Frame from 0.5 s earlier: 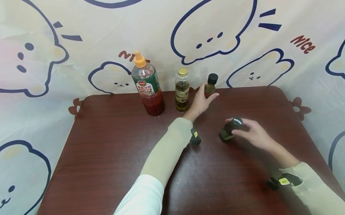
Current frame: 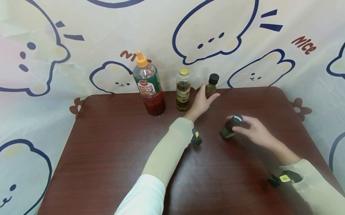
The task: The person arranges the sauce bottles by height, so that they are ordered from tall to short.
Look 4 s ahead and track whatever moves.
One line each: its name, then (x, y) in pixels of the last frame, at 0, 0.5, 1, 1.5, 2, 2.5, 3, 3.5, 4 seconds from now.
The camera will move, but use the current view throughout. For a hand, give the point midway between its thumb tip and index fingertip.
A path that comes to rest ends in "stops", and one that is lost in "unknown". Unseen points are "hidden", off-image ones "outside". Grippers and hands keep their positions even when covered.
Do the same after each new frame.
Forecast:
small dark green bottle with green label: (231, 127) (237, 118) (238, 109) (238, 101) (235, 96) stops
left hand: (211, 88) (211, 88) (211, 89) (211, 88) (211, 89) (210, 89) (211, 89) (209, 91) (205, 97)
right hand: (226, 123) (232, 112) (234, 102) (234, 93) (231, 89) (230, 88) (231, 88) (231, 88) (234, 90)

